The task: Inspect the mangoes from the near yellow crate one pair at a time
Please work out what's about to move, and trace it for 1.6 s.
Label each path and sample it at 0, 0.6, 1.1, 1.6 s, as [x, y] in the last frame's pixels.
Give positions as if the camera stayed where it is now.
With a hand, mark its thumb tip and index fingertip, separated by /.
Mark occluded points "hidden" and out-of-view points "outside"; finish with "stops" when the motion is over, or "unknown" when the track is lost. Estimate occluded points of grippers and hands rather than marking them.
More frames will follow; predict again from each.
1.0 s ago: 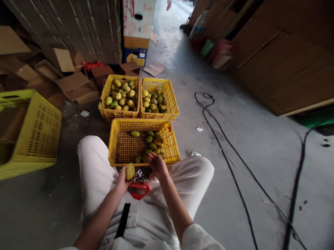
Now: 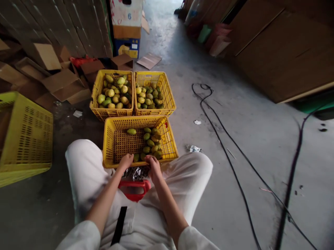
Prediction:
light green mango: [131, 131] [131, 131] [131, 131] [134, 139]
left hand: [132, 153]/[133, 157] [130, 162]/[131, 164] [133, 140]/[134, 136] [132, 142]/[135, 139]
right hand: [147, 156]/[147, 156] [149, 144]/[147, 141] [146, 138]/[142, 139] unknown

